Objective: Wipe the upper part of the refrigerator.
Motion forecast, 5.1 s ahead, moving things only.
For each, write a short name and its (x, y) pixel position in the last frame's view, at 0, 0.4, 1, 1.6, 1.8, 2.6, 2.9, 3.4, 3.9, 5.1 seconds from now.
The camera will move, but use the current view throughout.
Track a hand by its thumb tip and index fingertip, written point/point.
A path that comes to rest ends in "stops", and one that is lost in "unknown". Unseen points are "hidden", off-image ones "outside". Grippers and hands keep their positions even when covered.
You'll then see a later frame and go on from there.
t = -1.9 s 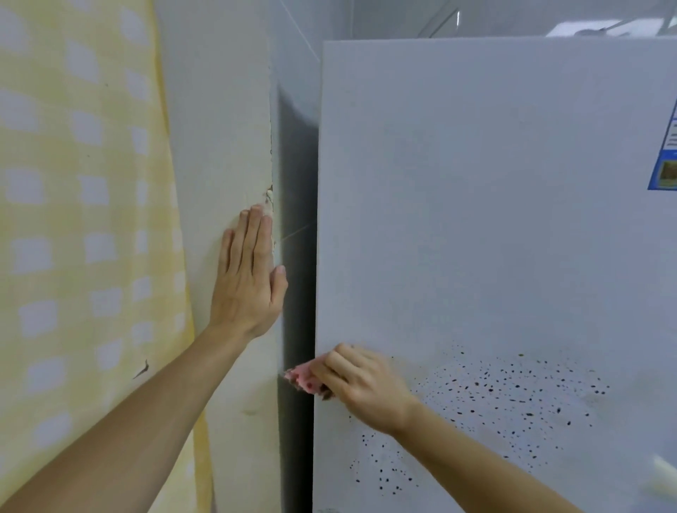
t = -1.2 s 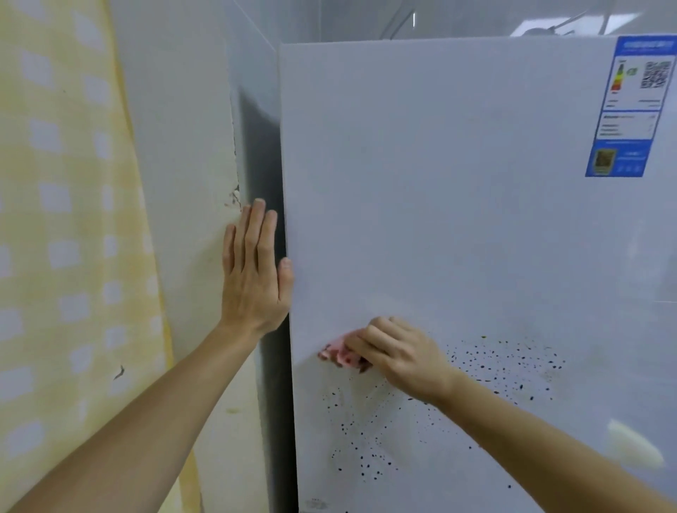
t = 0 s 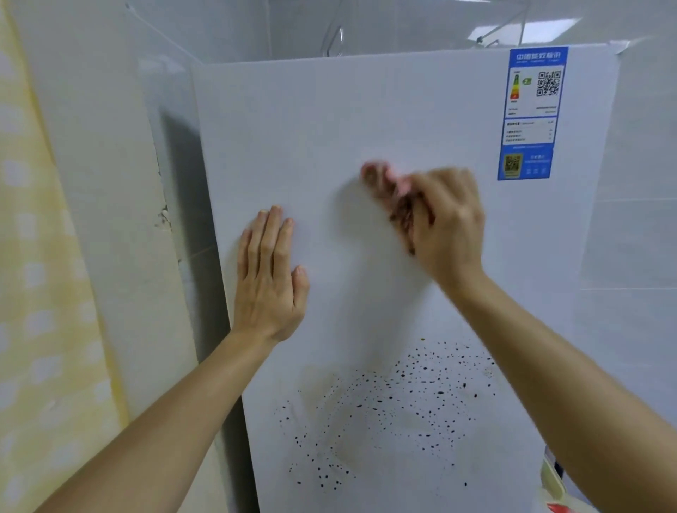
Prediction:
pink patterned cleaning cloth: (396, 195) (403, 321) (424, 362) (455, 282) (464, 351) (523, 334) (549, 208) (541, 283) (515, 334) (409, 342)
left hand: (294, 262)/(282, 217) (317, 264)/(306, 217) (327, 259)/(319, 212) (354, 258)/(344, 209) (358, 256)/(351, 209) (385, 262)/(391, 213) (391, 263)/(393, 214) (392, 262)/(396, 214) (392, 264)/(396, 215) (389, 288)/(387, 309)
right hand: (416, 186)/(407, 193) (418, 303)/(409, 302) (444, 350)/(431, 342) (477, 262)/(465, 262) (485, 331)/(474, 326) (547, 305)/(527, 304) (593, 196)/(575, 185) (541, 273)/(553, 275) (548, 326)/(533, 311) (456, 317)/(429, 327)

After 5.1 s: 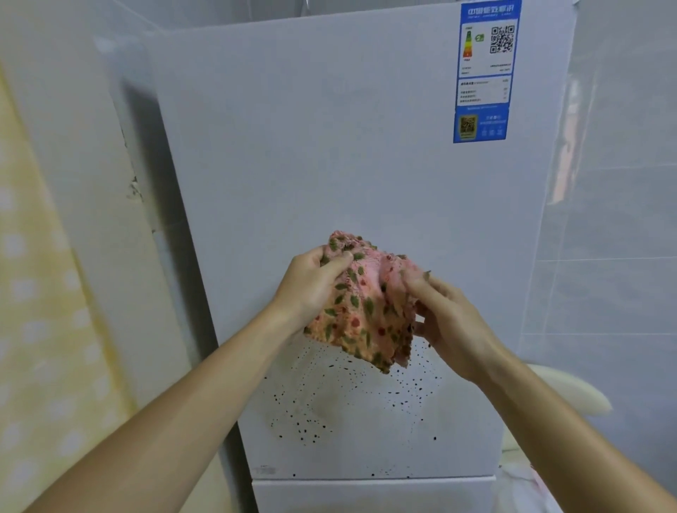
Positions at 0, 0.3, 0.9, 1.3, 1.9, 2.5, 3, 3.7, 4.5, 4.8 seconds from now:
pink patterned cleaning cloth: (366, 301) (387, 296) (346, 305) (343, 322) (363, 281) (343, 324) (325, 327) (291, 260) (273, 226) (231, 141)
left hand: (349, 252)/(350, 273) (356, 262)/(354, 268) (333, 284)/(362, 290) (339, 350)/(350, 297) (349, 336)/(334, 309) (341, 292)/(361, 296) (303, 288)/(283, 283) (269, 239)/(265, 230) (167, 204)/(159, 174) (139, 191)/(118, 150)
right hand: (404, 275)/(385, 287) (389, 268)/(380, 274) (337, 342)/(351, 319) (351, 323)/(345, 322) (401, 233)/(358, 229) (371, 266)/(352, 283) (357, 297)/(356, 270) (299, 270)/(323, 243) (249, 240)/(247, 200) (185, 155)/(202, 99)

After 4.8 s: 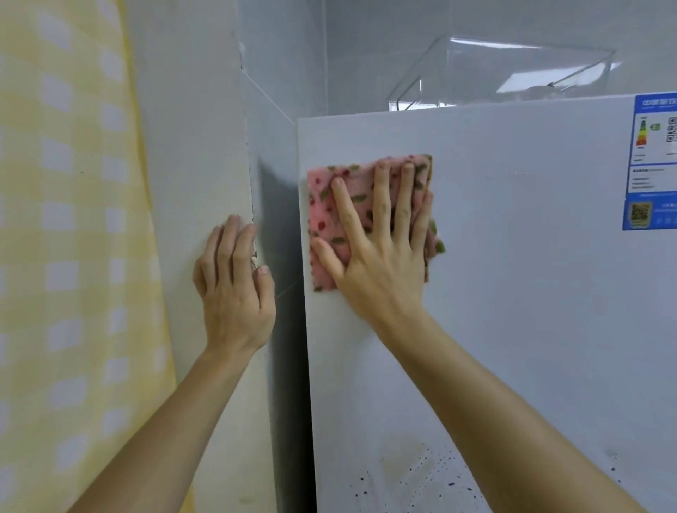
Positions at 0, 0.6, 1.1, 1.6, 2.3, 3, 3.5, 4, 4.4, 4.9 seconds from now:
pink patterned cleaning cloth: (370, 220) (346, 369) (352, 183) (415, 342) (457, 351) (532, 294) (615, 195) (633, 393) outside outside
left hand: (256, 265)/(244, 224) (254, 265)/(244, 226) (257, 271)/(244, 227) (268, 272)/(243, 226) (328, 282)/(308, 238) (404, 277)/(395, 234) (429, 285)/(420, 240) (438, 288)/(427, 243) (469, 295)/(460, 249) (470, 294)/(461, 250)
right hand: (320, 233)/(346, 178) (325, 380)/(330, 333) (312, 193)/(332, 142) (383, 353)/(392, 306) (423, 365)/(430, 318) (495, 302)/(511, 254) (568, 201)/(595, 149) (589, 401)/(599, 350) (660, 229)/outside (672, 353)/(648, 312)

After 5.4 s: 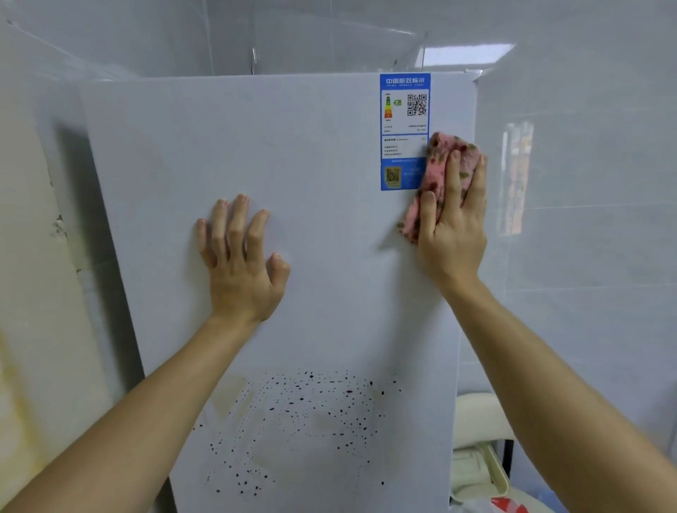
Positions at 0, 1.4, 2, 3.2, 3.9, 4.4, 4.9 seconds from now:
pink patterned cleaning cloth: (444, 182) (194, 346) (182, 343) (198, 426) (197, 436) (233, 411) (266, 343)
left hand: (269, 249)/(256, 210) (131, 296)/(114, 261) (137, 316)/(94, 281) (110, 346)/(82, 316) (113, 346)/(84, 318) (171, 364)/(165, 331) (190, 366)/(183, 325)
right hand: (429, 185)/(453, 147) (181, 362)/(169, 325) (169, 351)/(167, 317) (226, 428)/(186, 412) (224, 440)/(184, 426) (243, 437)/(227, 405) (274, 382)/(262, 332)

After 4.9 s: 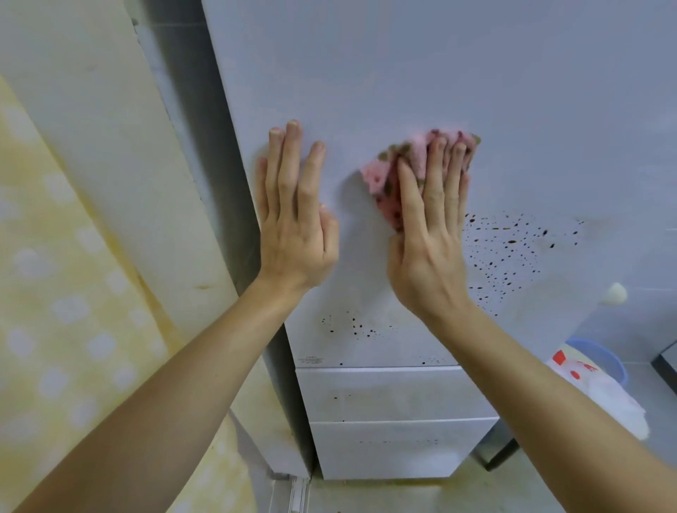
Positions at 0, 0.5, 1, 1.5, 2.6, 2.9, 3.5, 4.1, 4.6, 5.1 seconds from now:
pink patterned cleaning cloth: (417, 175) (405, 277) (435, 236) (486, 188) (502, 268) (536, 236) (547, 270) (572, 283) (629, 218) (657, 182)
left hand: (309, 202)/(305, 139) (333, 195)/(322, 133) (363, 208)/(376, 142) (382, 206)/(399, 143) (432, 205)/(463, 142) (458, 216)/(477, 147) (478, 225)/(507, 165) (478, 227)/(499, 176) stops
right hand: (419, 227)/(419, 156) (398, 300)/(404, 263) (418, 271)/(438, 222) (459, 230)/(495, 165) (477, 288)/(508, 248) (507, 269)/(545, 214) (522, 292)/(555, 252) (541, 299)/(580, 262) (598, 230)/(646, 186) (628, 205)/outside

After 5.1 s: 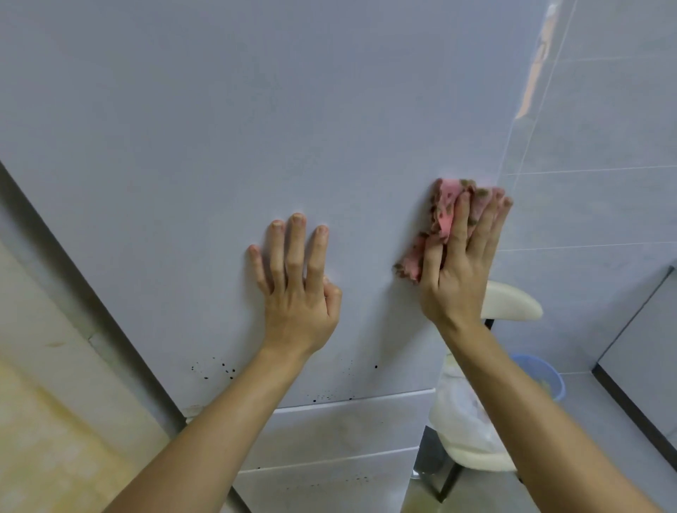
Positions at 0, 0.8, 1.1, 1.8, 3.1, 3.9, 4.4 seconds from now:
pink patterned cleaning cloth: (453, 222) (383, 289) (258, 313) (229, 299) (224, 340) (196, 393) (161, 358)
left hand: (313, 274)/(311, 227) (297, 290)/(296, 247) (203, 305)/(189, 264) (163, 310)/(146, 269) (148, 369)/(135, 334) (124, 363)/(96, 338) (124, 363)/(87, 339)
right hand: (437, 243)/(465, 196) (366, 302)/(392, 266) (241, 332)/(247, 291) (234, 318)/(223, 284) (212, 347)/(206, 319) (191, 401)/(176, 381) (145, 370)/(135, 340)

